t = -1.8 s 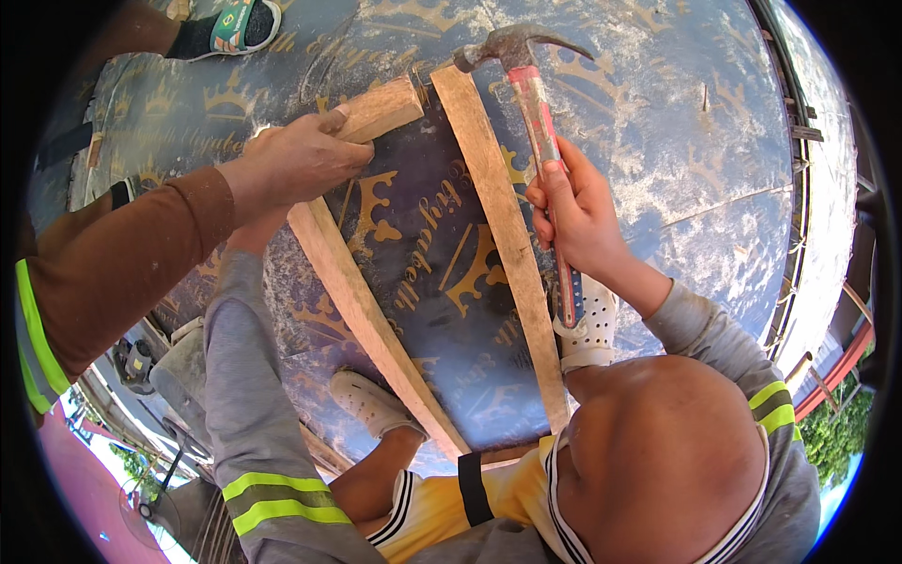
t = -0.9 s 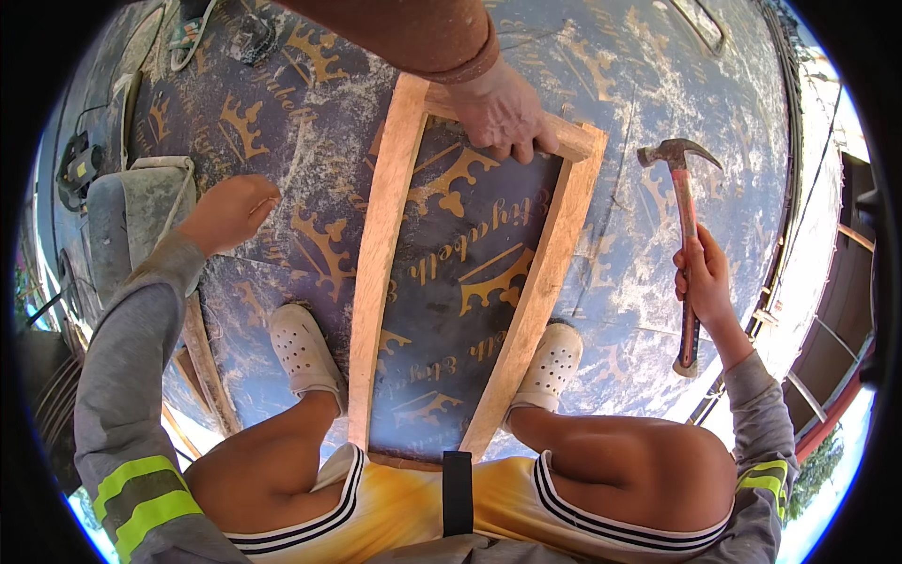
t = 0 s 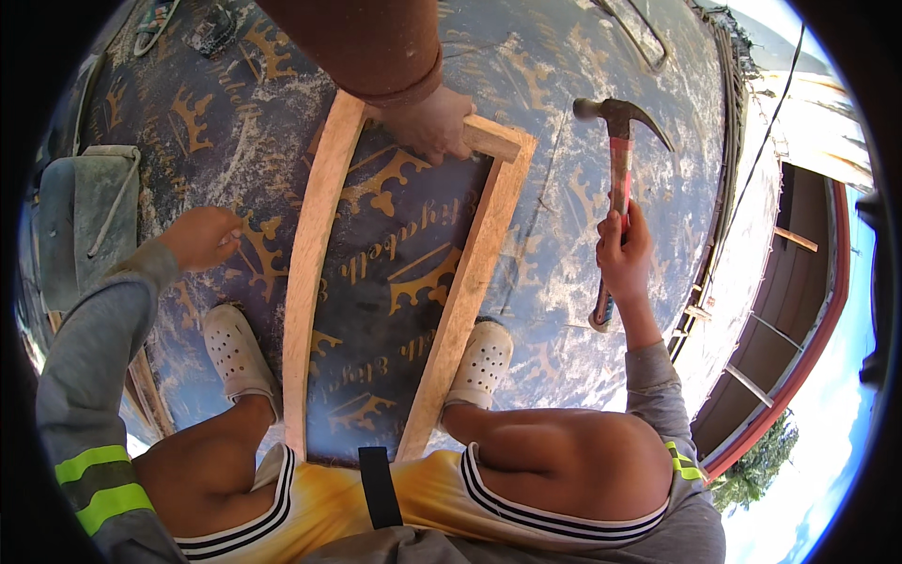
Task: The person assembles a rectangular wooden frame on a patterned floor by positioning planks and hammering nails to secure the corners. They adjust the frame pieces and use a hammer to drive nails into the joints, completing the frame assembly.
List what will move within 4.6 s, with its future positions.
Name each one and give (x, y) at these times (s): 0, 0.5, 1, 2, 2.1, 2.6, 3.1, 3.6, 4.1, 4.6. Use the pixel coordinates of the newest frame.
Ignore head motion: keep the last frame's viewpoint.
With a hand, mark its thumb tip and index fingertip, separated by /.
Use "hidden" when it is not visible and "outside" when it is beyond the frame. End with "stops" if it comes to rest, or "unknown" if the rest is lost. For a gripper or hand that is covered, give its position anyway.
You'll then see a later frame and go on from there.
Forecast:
claw hammer with red handle: (620, 190) (583, 218) (581, 221) (577, 220) (581, 218) (557, 210) (545, 218) (539, 209) (546, 156) (537, 77)
left hand: (233, 244)/(234, 237) (240, 246)/(238, 241) (246, 245)/(242, 239) (255, 242)/(247, 236) (257, 243)/(250, 236) (298, 258)/(284, 255) (307, 253)/(294, 253) (298, 254)/(286, 256) (309, 265)/(285, 264) (318, 268)/(289, 265)
right hand: (612, 215)/(608, 207) (574, 249)/(574, 234) (569, 251)/(570, 236) (565, 251)/(567, 235) (571, 250)/(573, 235) (550, 235)/(560, 224) (540, 239)/(553, 229) (535, 237)/(548, 228) (523, 209)/(529, 189) (499, 134)/(503, 125)

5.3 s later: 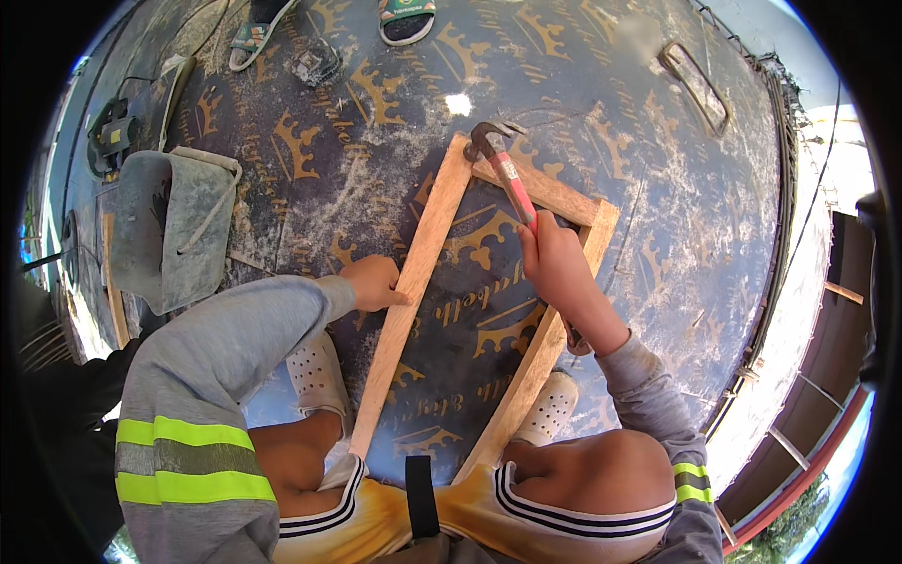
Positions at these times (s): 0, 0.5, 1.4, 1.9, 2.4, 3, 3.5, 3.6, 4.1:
claw hammer with red handle: (521, 202) (527, 203) (593, 306) (596, 289) (534, 256) (524, 301) (535, 321) (545, 314) (659, 160)
rectangular wooden frame: (472, 310) (479, 310) (509, 280) (510, 272) (509, 251) (505, 263) (504, 287) (498, 297) (497, 298)
left hand: (413, 304)/(393, 293) (409, 300)/(388, 294) (491, 197)/(470, 127) (497, 204)/(468, 126) (483, 170)/(441, 121) (493, 187)/(469, 124) (491, 197)/(487, 143) (491, 200)/(485, 146) (500, 202)/(453, 165)
right hand: (530, 231)/(541, 226) (529, 237)/(543, 228) (612, 326)/(607, 299) (628, 309)/(616, 280) (558, 294)/(547, 269) (561, 315)/(537, 289) (559, 330)/(549, 313) (573, 325)/(569, 314) (677, 162)/(672, 192)

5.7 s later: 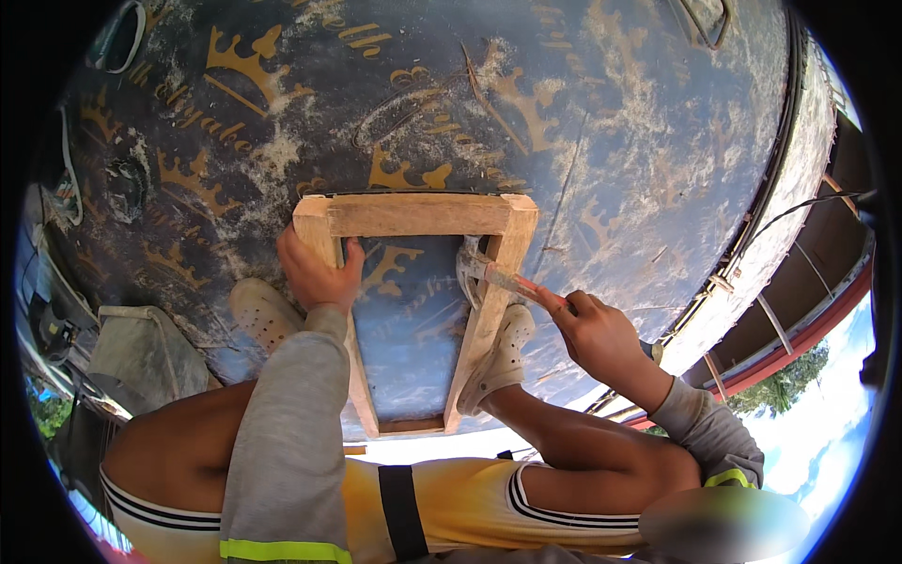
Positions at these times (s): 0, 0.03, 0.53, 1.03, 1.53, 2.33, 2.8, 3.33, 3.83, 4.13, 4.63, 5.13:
claw hammer with red handle: (533, 292) (534, 290) (527, 307) (476, 191) (445, 190) (565, 225) (579, 226) (598, 222) (636, 189) (654, 186) (655, 186) (571, 208)
right hand: (565, 326)/(539, 294) (566, 325)/(539, 291) (563, 331)/(531, 298) (517, 219)/(488, 235) (467, 201)/(462, 233) (590, 237)/(584, 269) (597, 252)/(586, 275) (615, 259)/(590, 257) (648, 218)/(632, 206) (659, 201)/(651, 206) (658, 200)/(647, 192) (600, 248)/(576, 231)

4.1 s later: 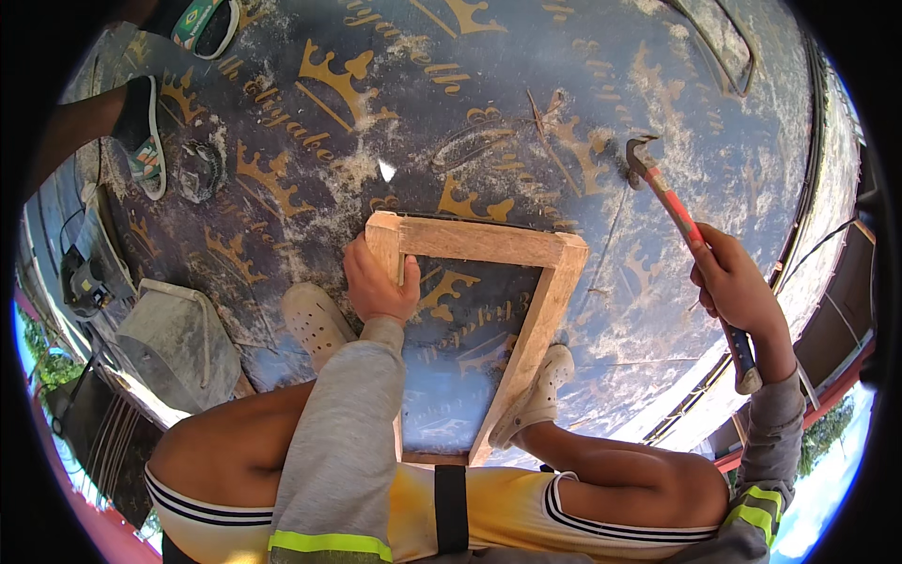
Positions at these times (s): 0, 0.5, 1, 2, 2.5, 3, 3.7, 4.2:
claw hammer with red handle: (688, 230) (689, 231) (617, 247) (623, 267) (617, 287) (623, 292) (629, 316) (643, 290)
left hand: (409, 259)/(364, 233) (416, 264)/(369, 235) (414, 260)/(368, 233) (404, 260)/(365, 232) (395, 253)/(359, 229) (389, 248)/(355, 226) stops
right hand: (692, 242)/(685, 249) (691, 242)/(682, 237) (640, 281)/(619, 269) (632, 297)/(619, 298) (625, 311)/(606, 311) (626, 300)/(609, 317) (631, 293)/(599, 293) (652, 283)/(618, 280)

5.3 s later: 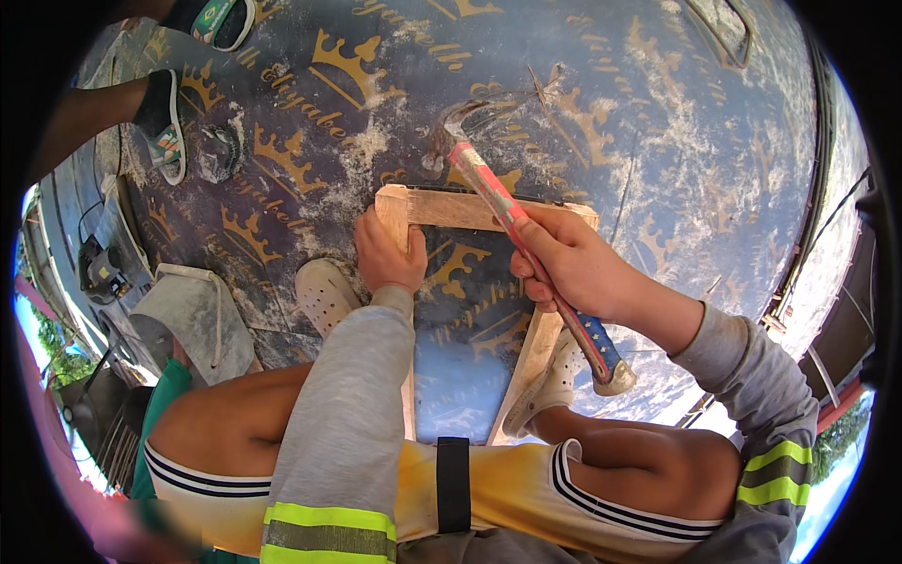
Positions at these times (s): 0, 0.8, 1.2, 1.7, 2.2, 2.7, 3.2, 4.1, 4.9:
claw hammer with red handle: (514, 223) (647, 157) (687, 155) (603, 227) (603, 227) (603, 227) (603, 227) (603, 227) hidden
rectangular wooden frame: (472, 303) (476, 317) (499, 289) (478, 334) stops
left hand: (413, 230)/(376, 208) (414, 234)/(377, 209) (457, 207)/(415, 178) (254, 262)/(258, 279) (382, 378)/(377, 377) (301, 382)/(299, 379) (188, 375)/(186, 372) (205, 308)/(206, 304) (252, 175)/(230, 176)
right hand: (515, 218)/(505, 252) (656, 199)/(657, 163) (699, 173)/(706, 145) (512, 146)/(509, 131) (514, 152)/(516, 137) (506, 86)/(518, 67) (432, 18)/outside (423, 33)/(430, 5) (403, 45)/(411, 16)

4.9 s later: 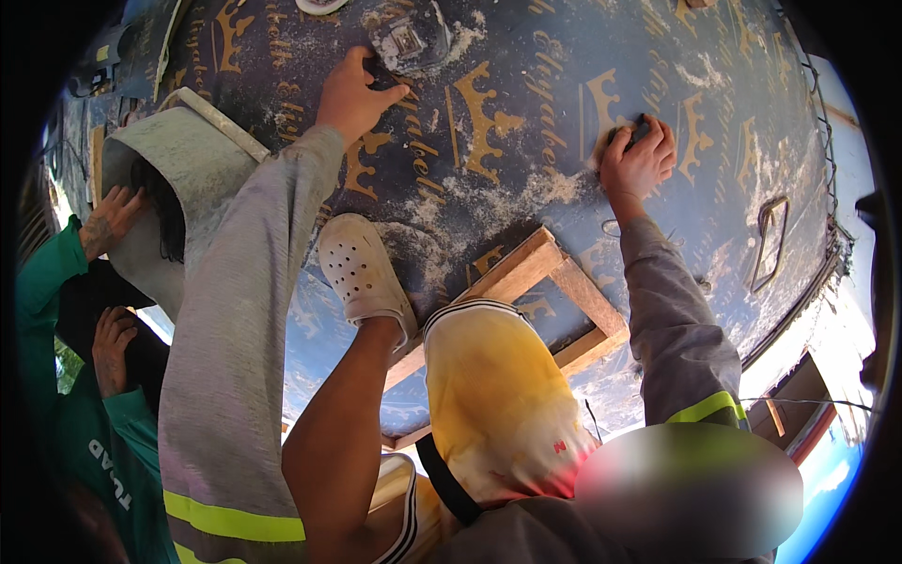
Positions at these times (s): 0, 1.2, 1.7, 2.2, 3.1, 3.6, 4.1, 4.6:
claw hammer with red handle: hidden hidden (688, 358) (650, 373) (585, 375) (602, 387) (596, 380) (606, 390)
metal nail: hidden (569, 227) (645, 320) (626, 340) (618, 331) (618, 328) (620, 327) hidden
left hand: (400, 82)/(363, 55) (587, 217)/(591, 186) (641, 323)/(647, 317) (624, 342)/(628, 339) (615, 331)/(620, 330) (616, 326)/(622, 325) (615, 327)/(622, 326) (617, 330)/(648, 321)
right hand: (624, 127)/(647, 115) (624, 118)/(647, 109) (666, 323)/(677, 319) (643, 364)/(634, 364) (599, 385)/(586, 380) (612, 391)/(603, 383) stops

